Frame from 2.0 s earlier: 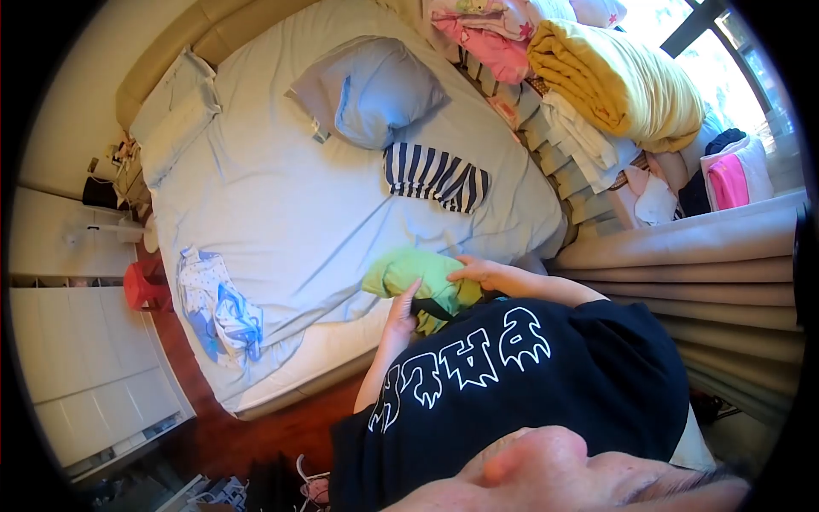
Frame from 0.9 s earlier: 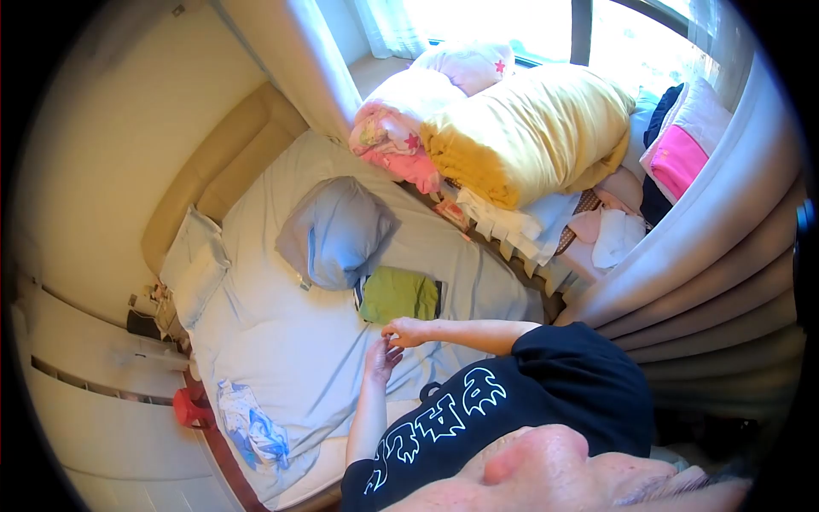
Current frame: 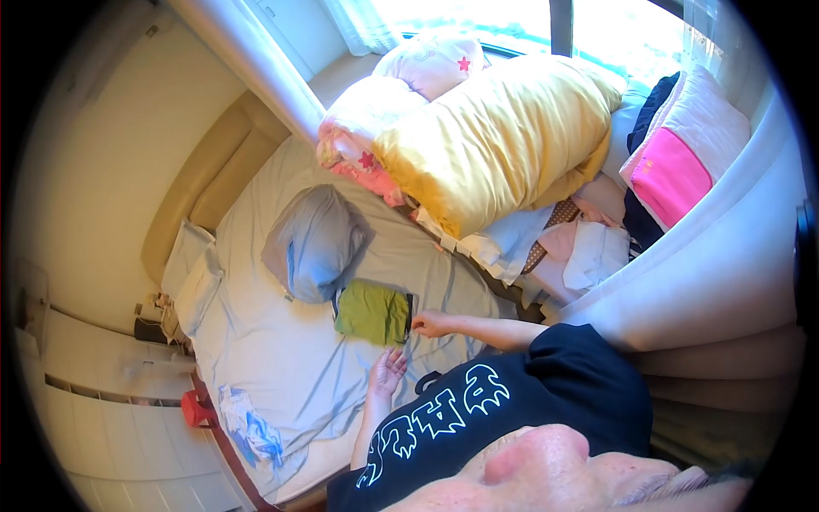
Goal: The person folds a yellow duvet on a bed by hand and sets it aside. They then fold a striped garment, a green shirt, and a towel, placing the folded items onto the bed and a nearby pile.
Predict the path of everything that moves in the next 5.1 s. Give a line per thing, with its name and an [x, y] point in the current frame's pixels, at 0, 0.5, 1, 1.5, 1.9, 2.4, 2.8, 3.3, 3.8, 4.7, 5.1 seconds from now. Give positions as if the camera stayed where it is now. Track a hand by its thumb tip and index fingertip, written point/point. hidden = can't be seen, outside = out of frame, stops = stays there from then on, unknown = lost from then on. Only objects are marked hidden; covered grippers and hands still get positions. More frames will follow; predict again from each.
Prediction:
pale grey bed sheet: [298, 343] [298, 343] [298, 343] [298, 343] [298, 343] [298, 343] [298, 343] [298, 343] [298, 343] [284, 390] [269, 396]
left hand: [388, 350]/[393, 348] [398, 362]/[401, 359] [377, 379]/[381, 377] [360, 409]/[364, 406] [374, 395]/[378, 394] [376, 402]/[379, 401] [343, 442]/[347, 441] [331, 462]/[336, 460] [294, 476]/[297, 477] [297, 453]/[296, 451] [322, 491]/[324, 488]
right hand: [416, 332]/[414, 330] [422, 337]/[421, 337] [408, 351]/[407, 354] [402, 375]/[402, 375] [429, 353]/[427, 356] [420, 361]/[419, 364] [384, 411]/[385, 412] [354, 416]/[358, 417] [318, 440]/[322, 440] [333, 418]/[333, 417] [387, 463]/[388, 462]

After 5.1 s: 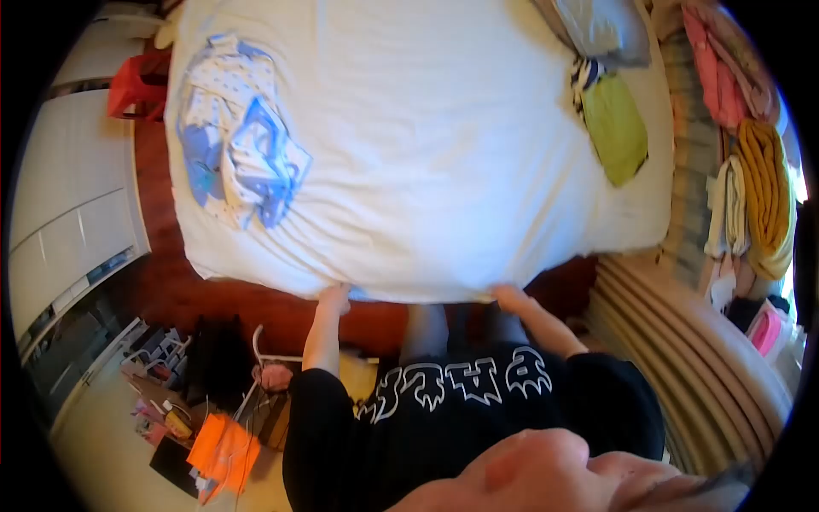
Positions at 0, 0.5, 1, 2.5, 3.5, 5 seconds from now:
blue and white dotted towel: [241, 134] [239, 130] [244, 133] [698, 309] [722, 257] [724, 232]
pale grey bed sheet: [422, 96] [538, 38] stops
left hand: [346, 299]/[347, 292] [291, 198]/[256, 176] [269, 196]/[259, 173] [759, 402]/[771, 356] [765, 303]/[760, 272] [736, 277]/[733, 251]
right hand: [499, 300]/[494, 297] [459, 265]/[454, 258] [447, 276]/[443, 264] [725, 383]/[755, 351] [779, 302]/[773, 290] unknown

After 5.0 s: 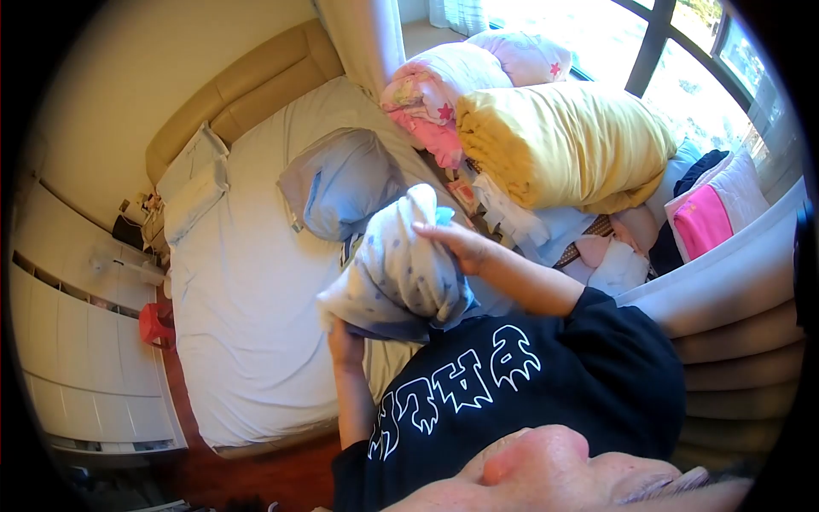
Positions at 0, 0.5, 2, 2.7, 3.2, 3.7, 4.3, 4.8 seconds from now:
blue and white dotted towel: [399, 271] [403, 275] [403, 279] [399, 317] [376, 306] [407, 315] [452, 310] [454, 317]
left hand: [336, 306]/[344, 291] [256, 308]/[270, 286] [391, 292]/[389, 279] [198, 368]/[204, 352] [177, 349]/[187, 328] [271, 295]/[273, 297] [433, 285]/[432, 266] [425, 305]/[424, 294]
right hand: [414, 224]/[395, 230] [506, 183]/[488, 188] [387, 244]/[375, 241] [555, 137]/[549, 133] [560, 121]/[536, 116] [479, 192]/[472, 195] [412, 265]/[405, 269] [429, 279]/[417, 281]

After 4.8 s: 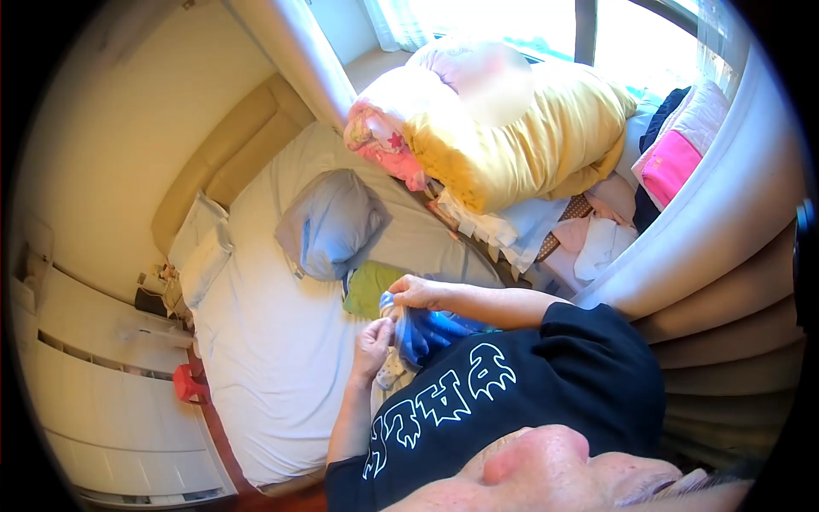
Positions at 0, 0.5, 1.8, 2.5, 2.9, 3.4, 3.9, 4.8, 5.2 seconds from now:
blue and white dotted towel: [422, 330] [438, 308] [446, 306] [439, 293] [436, 297] [428, 303] [424, 308] [359, 330] [358, 303]
left hand: [392, 324]/[393, 314] [413, 312]/[408, 295] [419, 337]/[420, 337] [339, 300]/[341, 293] [372, 323]/[355, 318] [405, 320]/[394, 304] [414, 321]/[398, 312] [310, 361]/[307, 352] [312, 341]/[312, 330]
right hand: [392, 302]/[385, 305] [409, 279]/[386, 282] [434, 266]/[408, 276] [457, 237]/[433, 246] [423, 241]/[404, 250] [395, 262]/[380, 271] [389, 272]/[376, 279] [396, 279]/[382, 269] [391, 218]/[372, 199]

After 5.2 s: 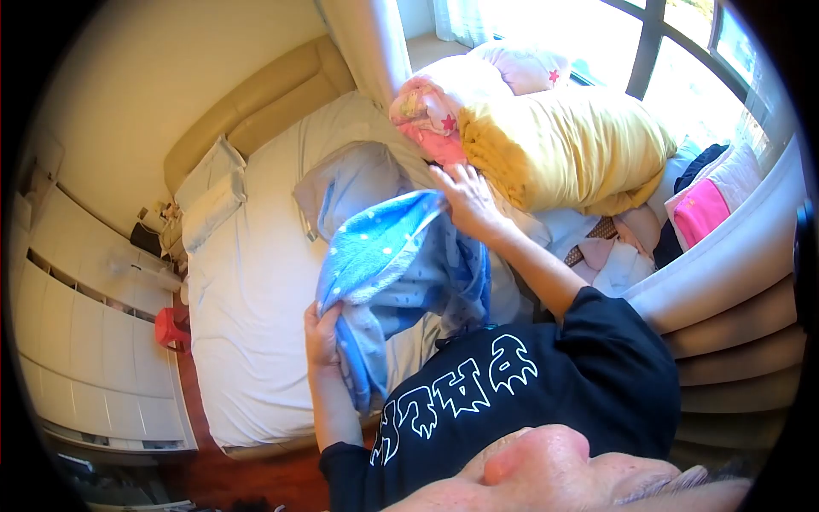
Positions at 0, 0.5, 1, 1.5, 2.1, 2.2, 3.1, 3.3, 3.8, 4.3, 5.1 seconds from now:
blue and white dotted towel: [399, 271] [407, 298] [438, 286] [463, 262] [515, 241] [519, 241] [452, 234] [435, 265] [430, 272] [444, 267] [465, 278]
left hand: [339, 303]/[339, 292] [370, 251]/[380, 248] [404, 260]/[403, 254] [416, 267]/[402, 247] [501, 243]/[499, 241] [495, 228]/[495, 223] [397, 200]/[408, 192] [384, 219]/[395, 214] [397, 223]/[408, 221] [316, 230]/[317, 224] [442, 278]/[443, 266]
right hand: [450, 191]/[437, 167] [409, 302]/[411, 297] [456, 237]/[446, 246] [482, 196]/[471, 199] [517, 177]/[502, 179] [515, 188]/[496, 186] [487, 195]/[474, 203] [471, 261]/[452, 197] [452, 226]/[441, 216] [529, 136]/[508, 146] [457, 239]/[455, 255]

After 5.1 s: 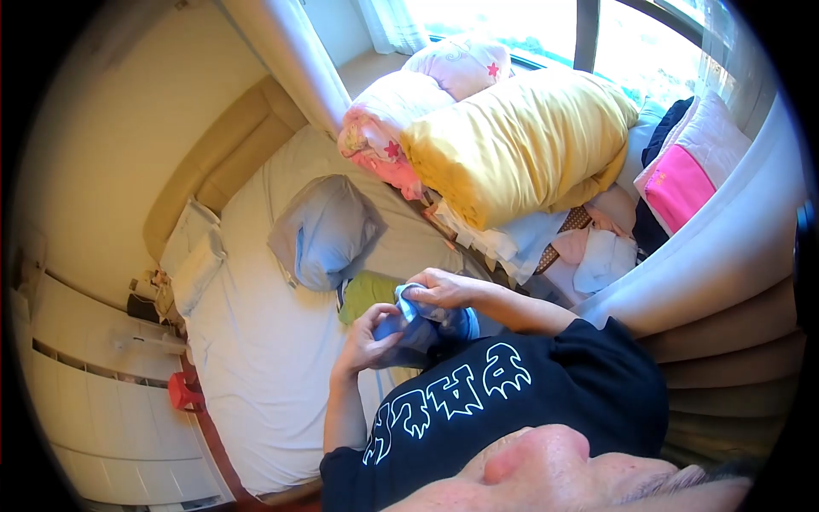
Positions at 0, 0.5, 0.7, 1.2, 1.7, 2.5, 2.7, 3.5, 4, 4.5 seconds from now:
blue and white dotted towel: [422, 328] [412, 325] [398, 312] [415, 330] [418, 333] [425, 336] [423, 336] [418, 341] [434, 336] [449, 334]
left hand: [400, 331]/[400, 319] [372, 320]/[379, 314] [328, 310]/[339, 304] [381, 298]/[392, 292] [381, 306]/[394, 311] [392, 318]/[403, 321] [388, 317]/[399, 322] [381, 324]/[393, 319] [397, 323]/[410, 320] [408, 318]/[417, 315]
right hand: [406, 294]/[409, 305] [392, 276]/[394, 293] [418, 236]/[409, 234] [388, 301]/[378, 273] [403, 319]/[382, 306] [404, 319]/[404, 307] [400, 314]/[400, 304] [384, 328]/[383, 322] [404, 321]/[406, 312] [412, 317]/[414, 303]

